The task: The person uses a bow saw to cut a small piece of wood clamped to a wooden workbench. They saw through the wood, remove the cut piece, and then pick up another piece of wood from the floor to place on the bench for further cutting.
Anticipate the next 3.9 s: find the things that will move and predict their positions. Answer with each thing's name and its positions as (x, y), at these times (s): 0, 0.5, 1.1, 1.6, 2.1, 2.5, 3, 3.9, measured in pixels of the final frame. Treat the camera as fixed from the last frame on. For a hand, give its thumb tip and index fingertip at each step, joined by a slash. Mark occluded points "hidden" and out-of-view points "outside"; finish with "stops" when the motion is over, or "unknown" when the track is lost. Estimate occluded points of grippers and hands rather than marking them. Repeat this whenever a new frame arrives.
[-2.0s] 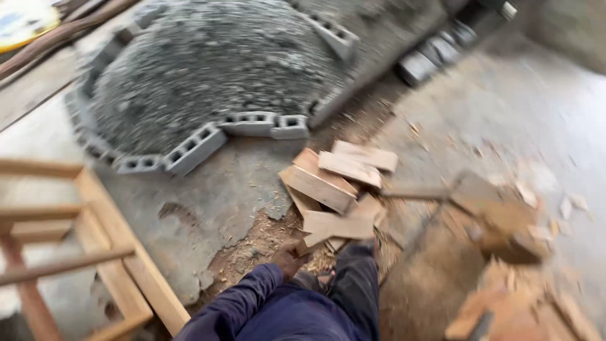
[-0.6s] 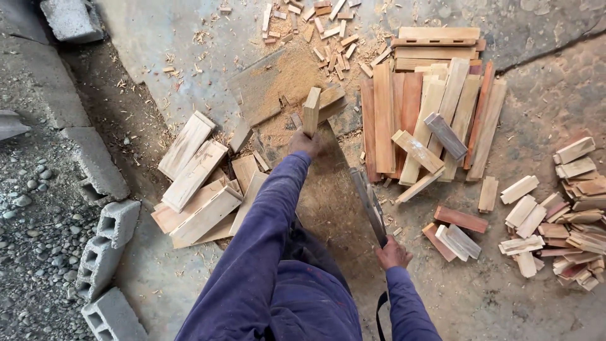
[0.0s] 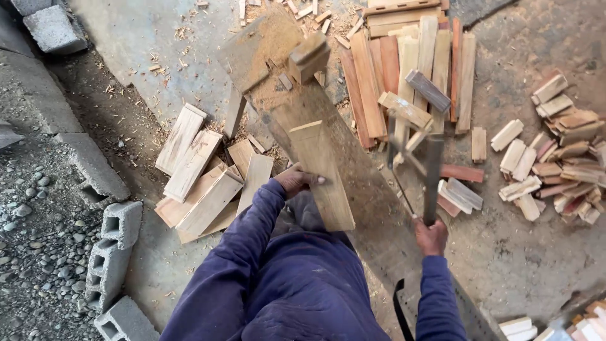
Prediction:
short light wooden board: (322, 176) (335, 222) (332, 204) (344, 206) (363, 218) (360, 217) (357, 211) (349, 192)
wooden frame bow saw: (417, 169) (450, 254) (439, 276) (445, 281) (430, 279) (408, 277) (412, 268) (429, 236)
left hand: (322, 179)/(325, 170) (336, 220)/(338, 213) (340, 203)/(329, 194) (354, 212)/(341, 189) (369, 205)/(368, 181) (375, 205)/(373, 186) (355, 189)/(351, 184) (352, 174)/(348, 168)
right hand: (412, 218)/(420, 218) (411, 312)/(413, 316) outside outside outside outside outside (406, 310)/(405, 313)

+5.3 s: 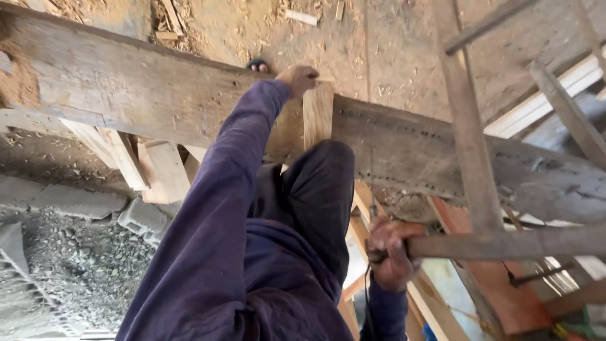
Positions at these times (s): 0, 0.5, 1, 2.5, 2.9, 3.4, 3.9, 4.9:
short light wooden board: (318, 123) (317, 122) (316, 124) (315, 118) (317, 116) (317, 114) (316, 114) (327, 99)
wooden frame bow saw: (462, 99) (414, 64) (405, 78) (410, 51) (403, 47) (416, 124) (400, 48) (434, 103)
left hand: (318, 85)/(318, 80) (322, 85)/(315, 89) (324, 85)/(313, 93) (323, 82)/(315, 93) (326, 81)/(315, 90) (326, 81)/(317, 90) (325, 77)/(316, 87) (250, 88)/(181, 52)
right hand: (394, 245)/(397, 245) (368, 169)/(367, 175) (371, 185)/(364, 189) (371, 155)/(369, 164) (367, 143)/(363, 151) (378, 252)/(372, 256) (364, 145)/(363, 150) (390, 245)/(391, 256)

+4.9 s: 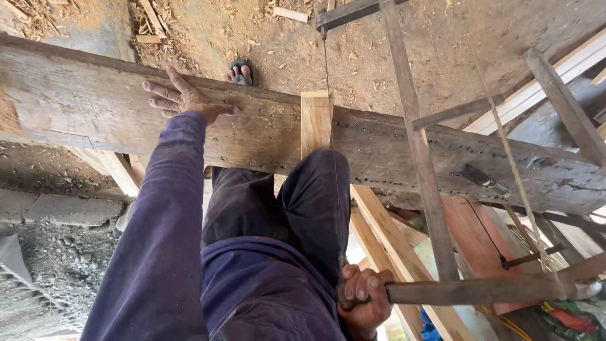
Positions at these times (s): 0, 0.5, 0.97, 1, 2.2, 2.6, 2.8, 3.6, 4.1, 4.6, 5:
wooden frame bow saw: (417, 137) (414, 109) (405, 69) (408, 72) (398, 51) (412, 137) (401, 68) (407, 80) (399, 61) (402, 51) (405, 66)
right hand: (375, 273)/(375, 284) (367, 222)/(371, 239) (364, 170)/(366, 186) (364, 181)/(366, 196) (358, 138)/(357, 145) (383, 258)/(371, 268) (365, 164)/(359, 183) (367, 194)/(361, 209) (367, 165)/(361, 184) (365, 144)/(360, 157) (373, 162)/(370, 168)

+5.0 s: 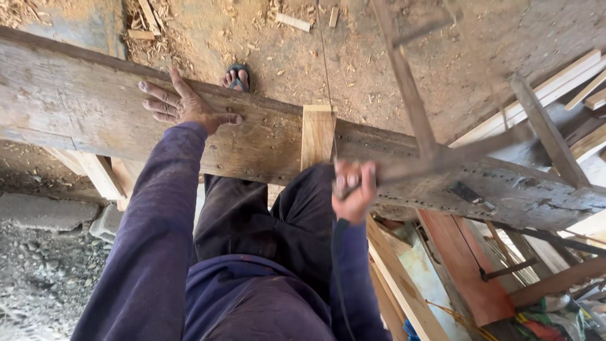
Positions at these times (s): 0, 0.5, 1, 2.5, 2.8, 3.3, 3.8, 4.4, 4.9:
wooden frame bow saw: (405, 76) (399, 71) (411, 90) (418, 144) (401, 78) (401, 74) (400, 67) (391, 78) (426, 136)
left hand: (239, 114)/(164, 66) (238, 117)/(164, 69) (242, 116)/(169, 71) (246, 119)/(177, 72) (247, 120)/(176, 71) (248, 122)/(177, 73) (246, 121)/(177, 71) (221, 97)/(139, 88) (224, 107)/(142, 92)
right hand: (371, 167)/(368, 173) (360, 168)/(355, 182) (366, 192)/(362, 204) (391, 272)/(381, 283) (376, 168)/(365, 184) (372, 166)/(363, 178) (363, 160)/(357, 170) (375, 152)/(365, 160) (402, 269)/(395, 278)

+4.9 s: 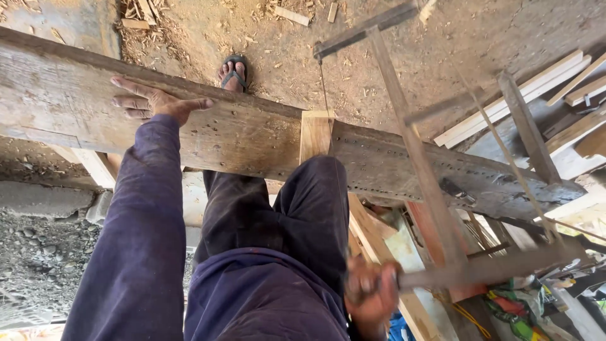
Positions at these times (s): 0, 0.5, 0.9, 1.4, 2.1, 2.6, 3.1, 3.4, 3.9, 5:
wooden frame bow saw: (412, 137) (413, 132) (393, 102) (389, 102) (369, 97) (394, 124) (398, 132) (384, 93) (388, 83) (380, 97)
left hand: (209, 102)/(119, 84) (210, 102)/(119, 84) (207, 113)/(132, 81) (208, 110)/(131, 82) (208, 119)/(129, 88) (212, 107)/(128, 81) (214, 105)/(129, 79) (213, 108)/(134, 79) (215, 96)/(125, 73) (207, 89)/(120, 60)
right hand: (389, 261)/(383, 269) (395, 251)/(384, 263) (375, 197)/(367, 213) (377, 195)/(368, 209) (355, 148)/(352, 155) (373, 218)/(370, 236) (379, 241)/(372, 260) (364, 191)/(361, 208) (366, 175)/(362, 190) (370, 159)/(364, 169)

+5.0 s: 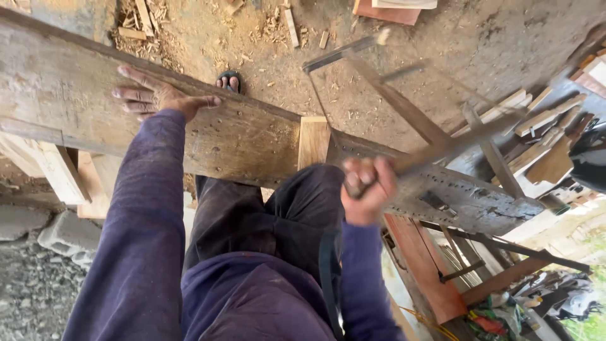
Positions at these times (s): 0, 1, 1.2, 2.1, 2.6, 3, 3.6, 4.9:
short light wooden board: (313, 147) (317, 145) (316, 147) (313, 138) (331, 139) (349, 150) (344, 158) (331, 154)
wooden frame bow saw: (398, 99) (418, 145) (423, 147) (428, 116) (452, 119) (449, 121) (438, 124) (438, 119)
left hand: (218, 94)/(130, 65) (309, 116)/(318, 107) (299, 115)/(309, 111) (317, 136)/(290, 109) (326, 141)/(309, 106) (329, 137)/(311, 97) (316, 108)/(310, 100) (308, 101)/(306, 92)
right hand: (388, 160)/(383, 170) (368, 258)/(376, 254) (366, 256)/(374, 254) (381, 259)/(390, 251) (395, 253)/(402, 244) (399, 239)/(405, 230) (386, 226)/(391, 218) (387, 224)/(393, 217)

